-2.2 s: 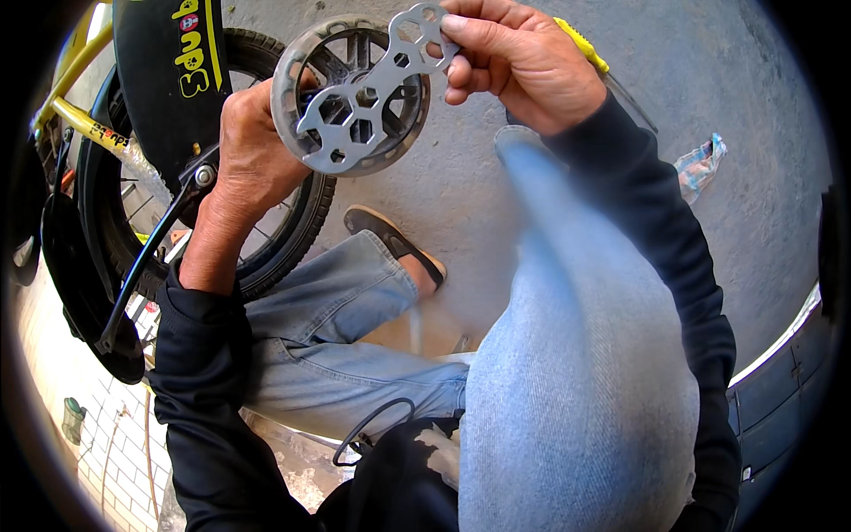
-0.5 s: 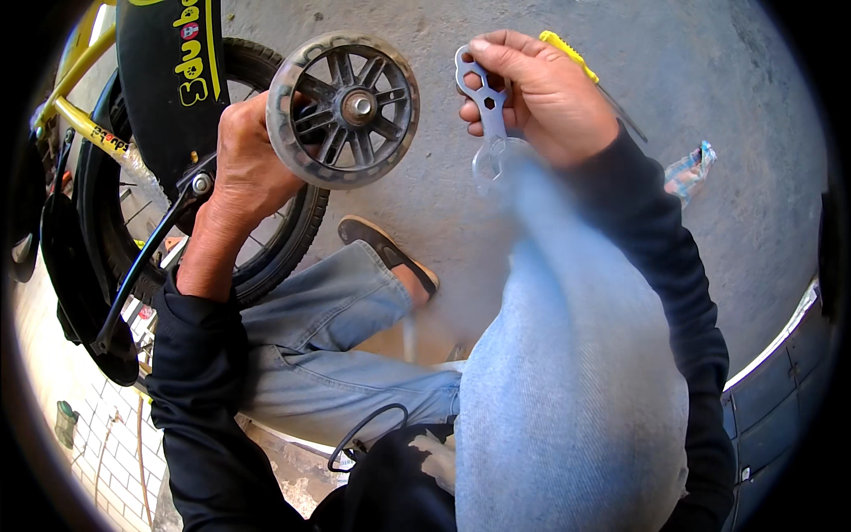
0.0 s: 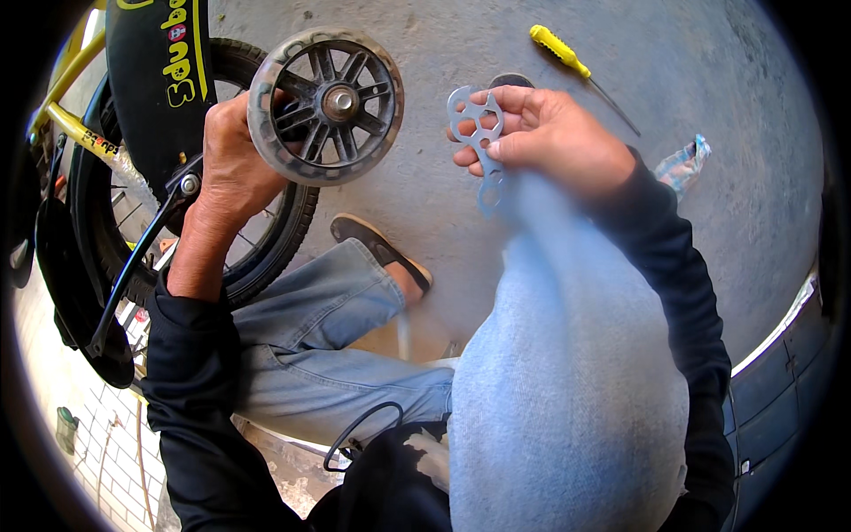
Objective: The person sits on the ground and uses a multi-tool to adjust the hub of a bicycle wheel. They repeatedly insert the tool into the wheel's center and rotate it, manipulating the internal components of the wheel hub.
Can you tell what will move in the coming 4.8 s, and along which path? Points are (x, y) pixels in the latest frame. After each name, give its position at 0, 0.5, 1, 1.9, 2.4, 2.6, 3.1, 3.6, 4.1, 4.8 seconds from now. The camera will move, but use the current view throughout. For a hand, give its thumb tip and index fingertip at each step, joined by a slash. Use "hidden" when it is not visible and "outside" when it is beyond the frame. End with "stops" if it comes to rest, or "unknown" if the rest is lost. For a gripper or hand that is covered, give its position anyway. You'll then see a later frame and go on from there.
flat silver multi-hole wrench: (484, 146) (481, 147) (481, 142) (477, 106) (400, 143) (395, 145) (389, 142) (400, 131) (392, 99) (383, 116)
right hand: (500, 150)/(470, 106) (506, 156)/(469, 104) (492, 136)/(467, 105) (478, 104)/(451, 125) (401, 131)/(403, 160) (389, 130)/(393, 164) (380, 123)/(385, 160) (416, 105)/(381, 127) (413, 118)/(391, 66) (398, 143)/(363, 89)

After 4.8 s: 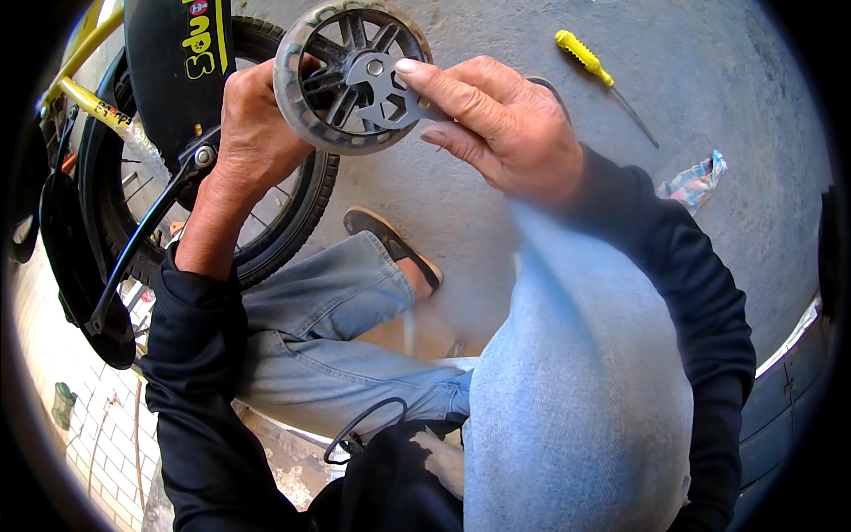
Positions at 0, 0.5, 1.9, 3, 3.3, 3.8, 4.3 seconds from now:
flat silver multi-hole wrench: (423, 104) (417, 102) (400, 25) (408, 55) (466, 13) hidden hidden
yellow child's bicycle with training wheel: (182, 96) (181, 95) (159, 98) (176, 132) (162, 130) (203, 149) (170, 158)
left hand: (335, 104)/(325, 76) (335, 97)/(323, 75) (303, 81)/(283, 52) (171, 93)/(173, 71) (197, 101)/(204, 69) (350, 160)/(318, 102) (223, 142)/(219, 109)
right hand: (434, 133)/(406, 73) (427, 128)/(407, 76) (398, 62)/outside (420, 72)/(421, 43) (487, 42)/(480, 13) unknown

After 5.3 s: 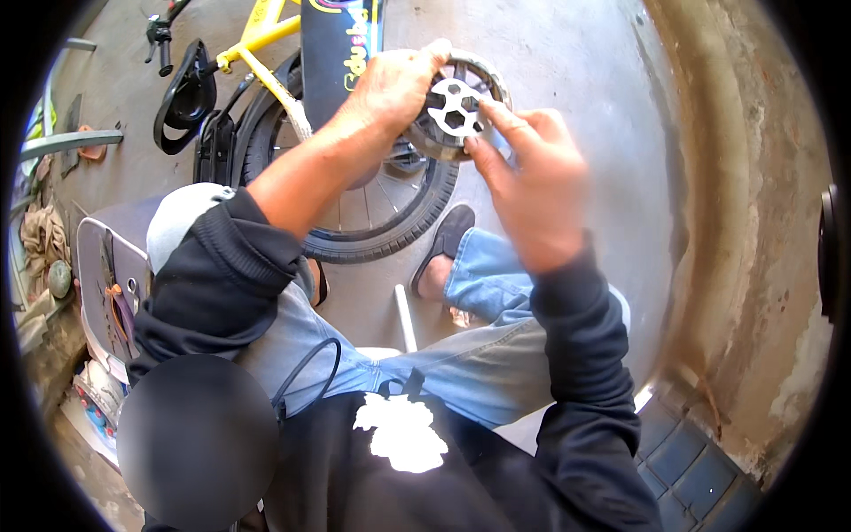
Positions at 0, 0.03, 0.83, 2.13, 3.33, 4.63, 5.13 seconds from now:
flat silver multi-hole wrench: (476, 120) (475, 121) (485, 127) (486, 128) (489, 129) (493, 135) (496, 131)
yellow child's bicycle with training wheel: (326, 82) (324, 80) (320, 97) stops
left hand: (446, 48)/(446, 79) (444, 49)/(444, 80) (455, 53)/(445, 86) (468, 76)/(452, 78) (439, 52)/(431, 84) (446, 51)/(435, 81) (451, 53)/(440, 81)
right hand: (478, 141)/(490, 104) (479, 147)/(491, 108) (497, 151)/(492, 108) (499, 149)/(491, 107) (506, 136)/(521, 132) (529, 128)/(525, 140) (530, 125)/(528, 130)

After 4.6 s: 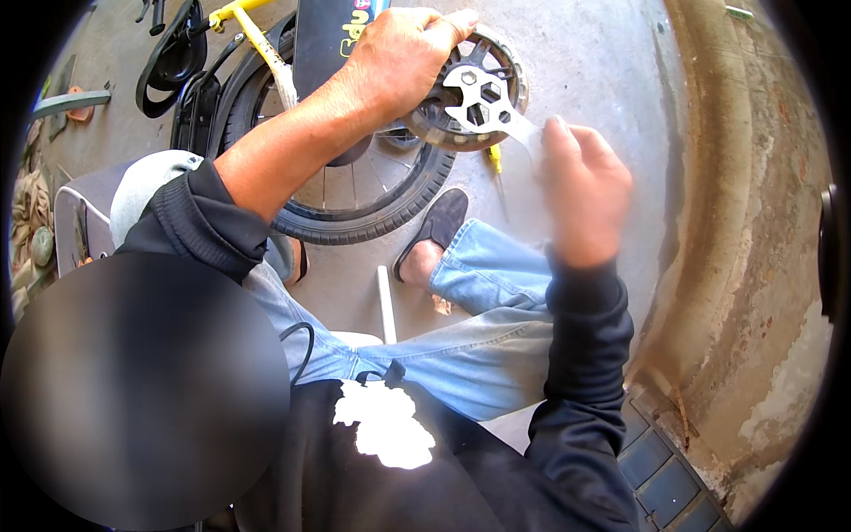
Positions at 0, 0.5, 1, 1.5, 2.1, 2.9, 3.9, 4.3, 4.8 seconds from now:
flat silver multi-hole wrench: (511, 121) (513, 118) (515, 116) (529, 79) (523, 58) (505, 106) (494, 129) (483, 131) (469, 137)
left hand: (472, 23)/(453, 54) (477, 25)/(458, 55) (475, 25)/(457, 52) (484, 31)/(469, 46) (482, 34)/(475, 47) (469, 17)/(456, 59) stops
right hand: (553, 121)/(544, 132) (553, 117)/(549, 122) (555, 100)/(547, 119) (567, 16)/(564, 30) outside (553, 105)/(555, 111) (541, 148)/(531, 154) (522, 167)/(512, 171) (497, 169)/(482, 188)

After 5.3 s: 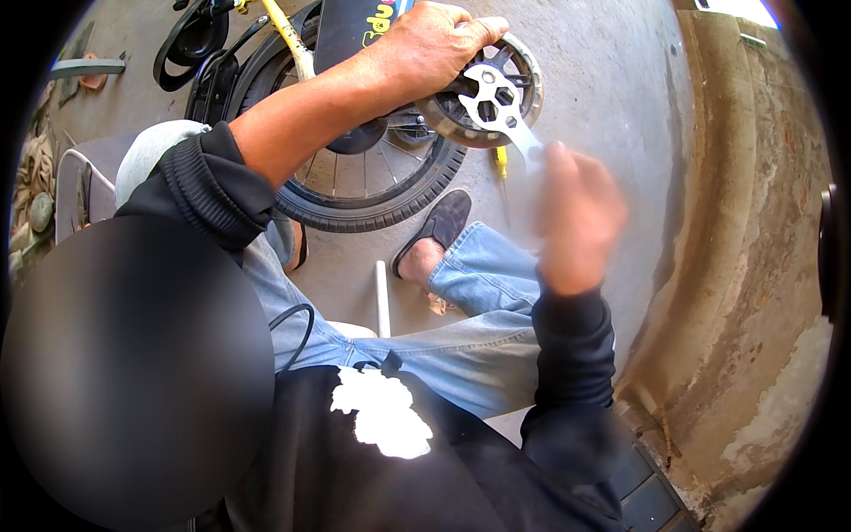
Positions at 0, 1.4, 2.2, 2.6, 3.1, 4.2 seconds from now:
flat silver multi-hole wrench: (513, 126) (532, 54) (574, 57) (596, 95) (574, 94) (571, 71)
yellow child's bicycle with training wheel: (340, 47) (343, 43) (342, 28) (352, 17) (351, 23) (351, 36)
left hand: (507, 30)/(480, 60) (511, 29)/(493, 54) (492, 18)/(484, 56) (461, 48)/(468, 56) (463, 51)/(471, 65) (406, 47)/(409, 49)
right hand: (557, 149)/(554, 159) outside/(541, 3) (600, 21)/(593, 19) (627, 61)/(616, 56) (611, 71)/(597, 66) (617, 102)/(603, 95)

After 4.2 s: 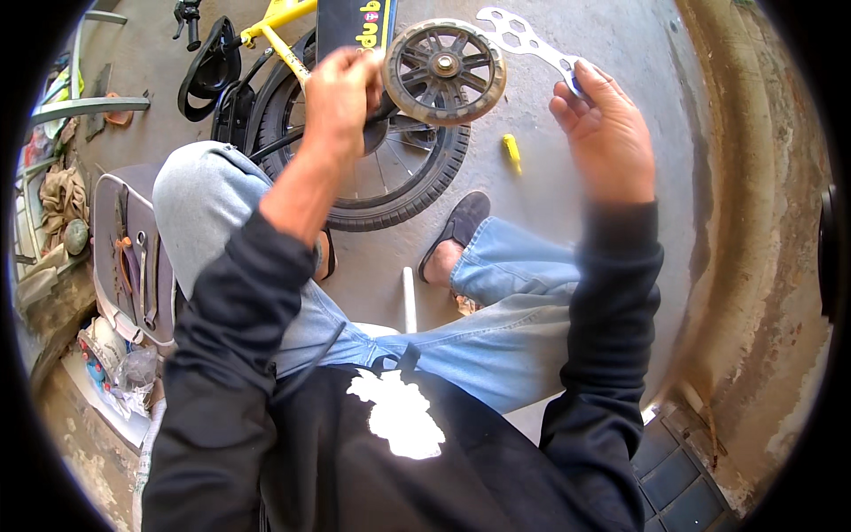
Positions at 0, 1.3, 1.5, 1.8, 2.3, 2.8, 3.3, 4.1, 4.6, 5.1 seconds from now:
flat silver multi-hole wrench: (540, 49) (501, 82) (496, 84) (484, 103) (478, 104) (463, 110) (433, 140) (409, 216) (413, 212) (419, 207)
yellow child's bicycle with training wheel: (342, 56) (337, 73) (337, 72) (336, 73) (337, 74) (339, 75) (321, 84) (318, 130) stops
left hand: (390, 58)/(395, 59) (427, 76)/(455, 67) (429, 78)/(453, 63) (425, 78)/(450, 60) (430, 81)/(451, 65) (431, 83)/(453, 72) (415, 101)/(434, 89) (392, 162)/(409, 155) (388, 161)/(410, 153) (390, 163)/(415, 150)
right hand: (589, 69)/(577, 66) (543, 101)/(536, 99) (540, 109)/(532, 106) (521, 117)/(519, 114) (503, 124)/(505, 124) (480, 130)/(483, 137) (451, 160)/(457, 164) (429, 236)/(436, 231) (424, 239)/(443, 235) (430, 235)/(453, 227)

